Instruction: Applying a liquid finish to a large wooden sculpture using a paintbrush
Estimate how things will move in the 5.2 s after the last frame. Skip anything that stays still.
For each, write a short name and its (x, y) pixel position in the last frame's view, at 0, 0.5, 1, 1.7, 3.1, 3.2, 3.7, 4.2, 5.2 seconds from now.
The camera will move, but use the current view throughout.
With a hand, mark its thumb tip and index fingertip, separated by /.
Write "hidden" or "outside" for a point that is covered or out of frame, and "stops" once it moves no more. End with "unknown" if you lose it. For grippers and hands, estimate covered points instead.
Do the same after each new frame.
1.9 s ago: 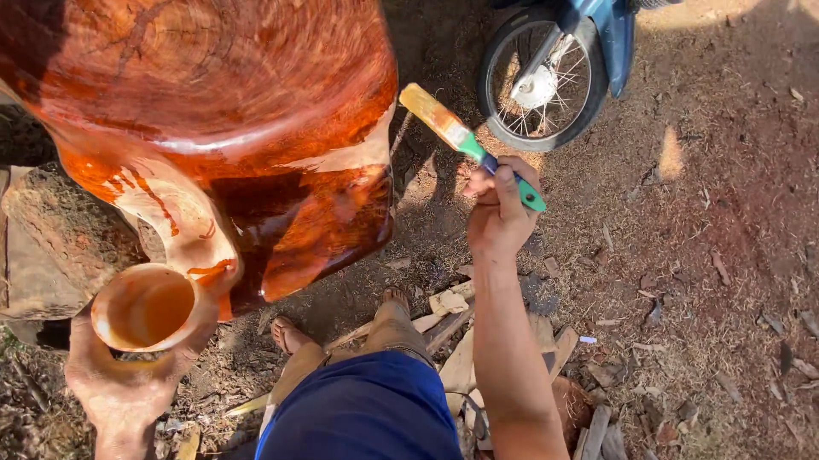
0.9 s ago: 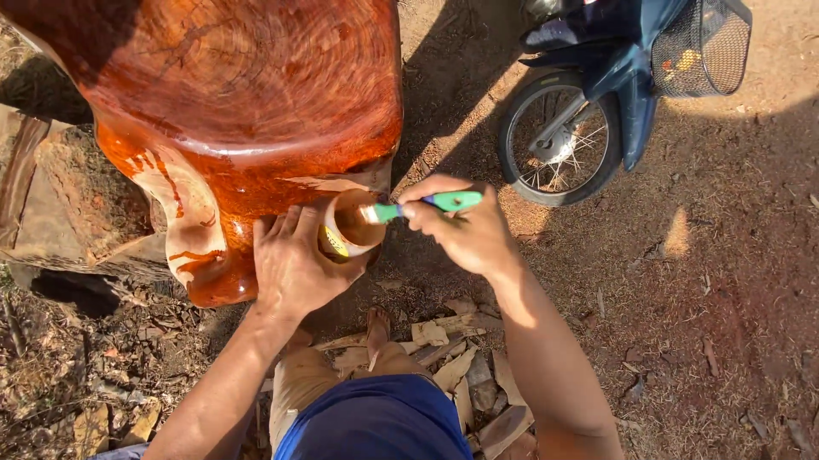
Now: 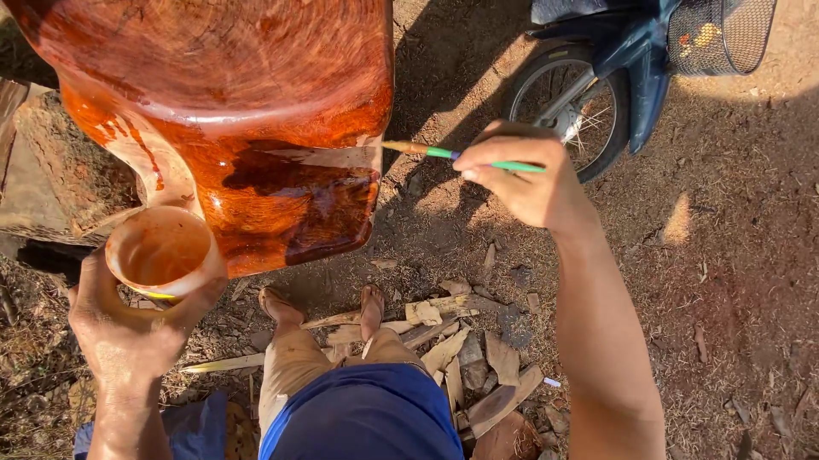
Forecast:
green-handled paintbrush: (445, 153) (455, 152) (435, 180) (432, 222) (395, 204) (370, 225) (409, 202) (421, 199) (397, 190)
plastic cup of orange finish: (164, 256) (121, 272) (123, 290) (107, 310) (112, 367) (121, 363) (123, 360) (119, 364) (136, 357)
left hand: (214, 271)/(142, 242) (190, 283)/(110, 266) (175, 296)/(123, 274) (173, 304)/(84, 299) (162, 362)/(94, 371) (167, 360)/(102, 370) (171, 355)/(111, 361) (163, 362)/(102, 361) (178, 359)/(128, 364)
right hand: (464, 163)/(453, 163) (485, 174)/(481, 161) (459, 198)/(455, 189) (442, 232)/(442, 223) (405, 230)/(399, 225) (382, 247)/(375, 244) (417, 228)/(411, 223) (433, 222)/(427, 224) (415, 218)/(409, 225)

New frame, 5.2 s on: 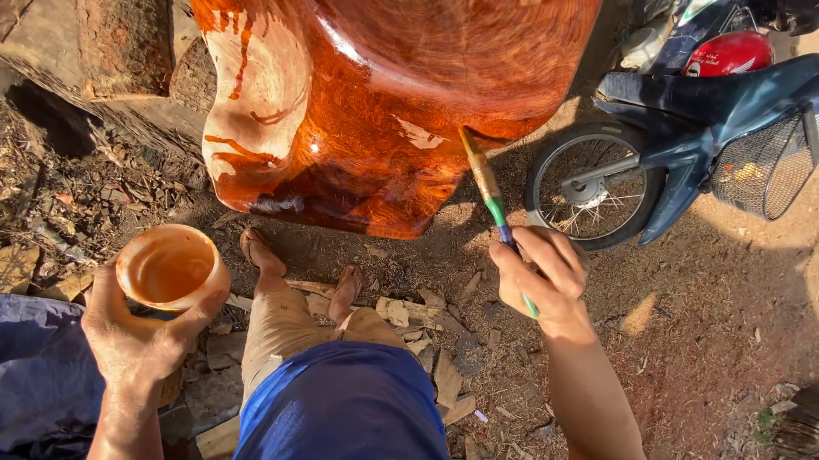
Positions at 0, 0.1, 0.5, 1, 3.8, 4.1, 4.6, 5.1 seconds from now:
green-handled paintbrush: (495, 211) (482, 211) (514, 200) (464, 183) (444, 281) (393, 288) (384, 266) (259, 176)
plastic cup of orange finish: (171, 271) (169, 274) (174, 281) (183, 283) (147, 269) (139, 280) (12, 168) outside
left hand: (215, 290)/(157, 274) (216, 291)/(156, 268) (216, 302)/(154, 274) (227, 303)/(164, 271) (181, 277)/(114, 233) (194, 289)/(134, 244) (55, 204)/outside (4, 182)/outside
right hand: (501, 243)/(494, 248) (490, 240)/(485, 242) (521, 236)/(518, 232) (484, 211)/(473, 208) (451, 307)/(441, 300) (382, 321)/(382, 317) (388, 300)/(390, 292) (257, 213)/(236, 192)

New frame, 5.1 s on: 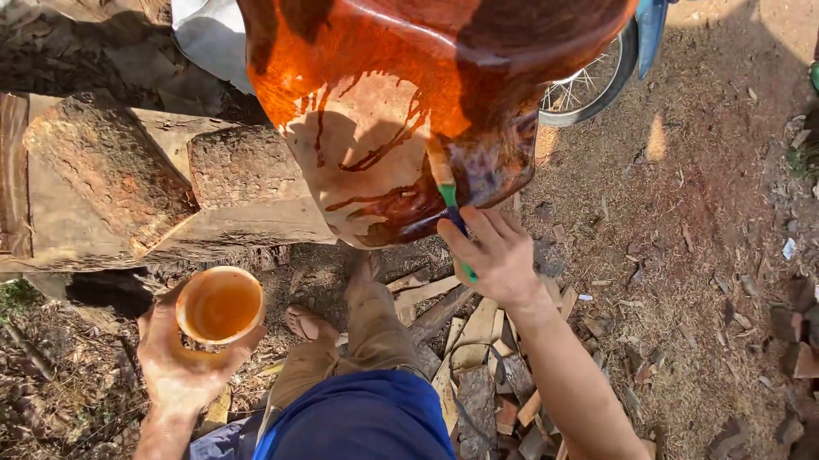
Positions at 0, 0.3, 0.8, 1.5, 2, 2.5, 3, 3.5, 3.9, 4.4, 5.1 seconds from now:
green-handled paintbrush: (449, 197) (433, 182) (666, 95) (690, 40) (633, 112) (379, 179) (296, 181) (442, 135) (403, 119) (427, 173) (376, 220)
plastic cup of orange finish: (220, 308) (215, 284) (249, 220) (257, 197) (260, 193) (196, 190) (295, 171) (245, 98) (193, 112) (198, 146) (204, 170)
left hand: (256, 327)/(200, 289) (253, 304)/(193, 262) (276, 244)/(236, 199) (285, 227)/(247, 184) (281, 225)/(251, 169) (206, 227)/(191, 157) (289, 190)/(296, 141) (253, 137)/(228, 70) (214, 150)/(175, 80) (203, 178)/(198, 112) (188, 189)/(221, 152)
right hand: (460, 225)/(446, 218) (430, 213)/(426, 210) (657, 134)/(654, 124) (688, 83)/(671, 81) (638, 146)/(639, 139) (358, 214)/(358, 198) (301, 193)/(293, 182) (452, 167)/(439, 154) (412, 164)/(398, 150) (434, 207)/(427, 192) (363, 237)/(364, 232)

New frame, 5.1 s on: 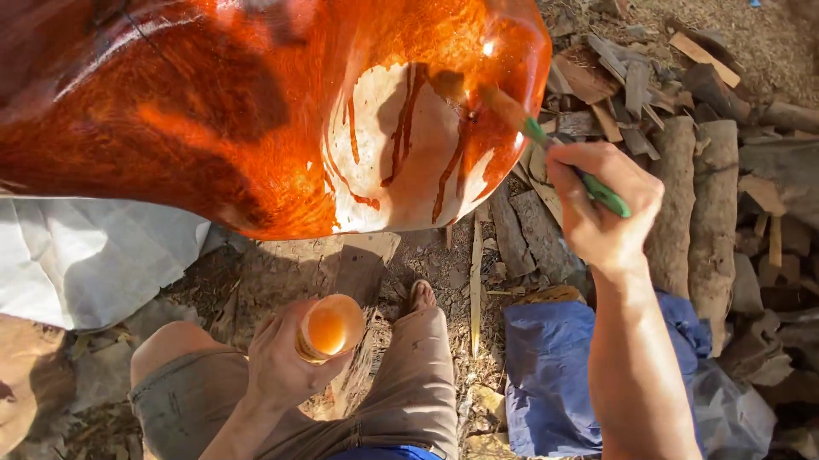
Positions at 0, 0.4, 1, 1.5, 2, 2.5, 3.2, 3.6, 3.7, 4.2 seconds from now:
green-handled paintbrush: (539, 135) (482, 200) (505, 212) (428, 268) (425, 279) (511, 232) (557, 181) (450, 309) (460, 249) (425, 258)
plastic cup of orange finish: (330, 328) (314, 335) (315, 339) (320, 343) (312, 345) (317, 342) (326, 337) (343, 317) (344, 315) (301, 336)
left hand: (347, 352)/(314, 304) (328, 363)/(304, 307) (328, 366)/(307, 311) (332, 368)/(313, 316) (324, 370)/(308, 316) (327, 366)/(311, 313) (337, 361)/(317, 306) (350, 341)/(334, 293) (349, 342)/(334, 293) (319, 356)/(289, 304)
right hand: (551, 161)/(548, 157) (498, 241)/(476, 231) (522, 231)/(517, 228) (448, 302)/(438, 292) (431, 320)/(426, 305) (508, 269)/(499, 265) (550, 216)/(547, 218) (465, 334)/(460, 325) (465, 287)/(461, 279) (439, 287)/(433, 279)

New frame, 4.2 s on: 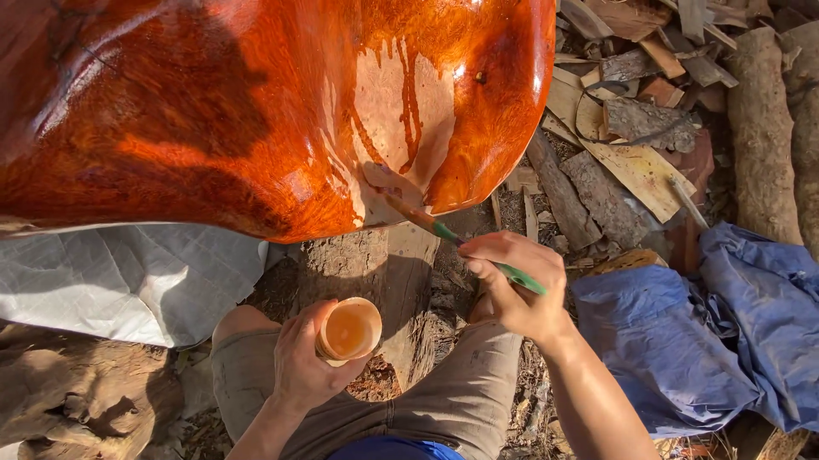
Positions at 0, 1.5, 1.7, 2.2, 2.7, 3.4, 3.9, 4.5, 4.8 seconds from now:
green-handled paintbrush: (448, 235) (450, 74) (395, 178) (426, 219) (443, 230) (412, 254) (474, 255) (489, 262) (388, 284)
plastic cup of orange finish: (348, 331) (279, 349) (287, 350) (284, 355) (282, 354) (267, 363) (282, 357) (295, 356) (290, 358)
left hand: (368, 349)/(332, 301) (320, 360)/(257, 324) (326, 361)/(268, 322) (327, 370)/(269, 336) (321, 371)/(265, 335) (305, 379)/(243, 341) (320, 374)/(278, 337) (330, 377)/(283, 335) (326, 379)/(278, 335)
right hand: (467, 264)/(460, 256) (493, 93)/(485, 112) (439, 175)/(446, 193) (451, 218)/(459, 228) (460, 244)/(462, 244) (433, 278)/(436, 275) (469, 291)/(466, 285) (483, 303)/(480, 290) (398, 323)/(389, 308)

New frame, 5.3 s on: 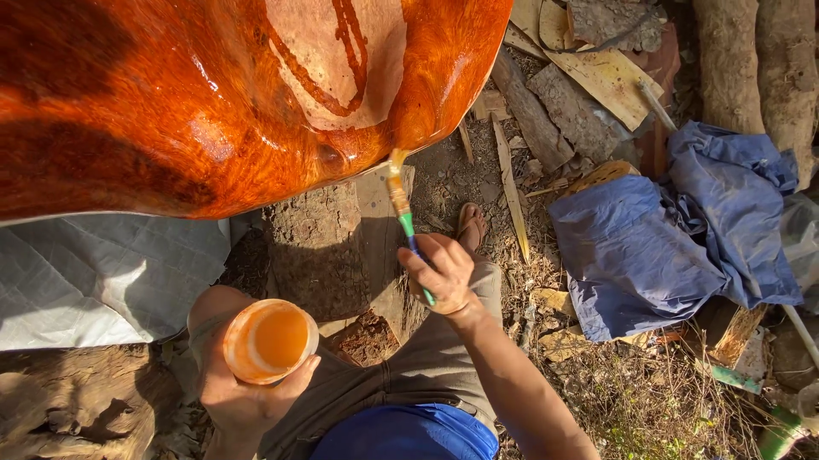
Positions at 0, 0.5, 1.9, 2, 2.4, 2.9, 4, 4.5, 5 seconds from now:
green-handled paintbrush: (407, 225) (480, 190) outside (412, 11) outside (392, 93) (381, 104) (382, 140) (426, 43)
plastic cup of orange finish: (270, 342) (315, 299) (324, 360) (306, 376) (291, 368) (248, 396) (269, 363) (276, 360) (286, 362)
left hand: (313, 354)/(256, 320) (339, 316)/(285, 278) (357, 330)/(293, 376) (342, 338)/(282, 388) (329, 332)/(270, 383) (294, 350)/(224, 404) (313, 329)/(247, 378) (321, 328)/(259, 373) (330, 327)/(263, 370)
right hand: (411, 254)/(406, 250) (489, 227)/(486, 224) outside (454, 45)/(443, 45) outside (435, 87)/(434, 108) (424, 146)/(413, 149) (413, 154)/(404, 164) (449, 49)/(434, 48)

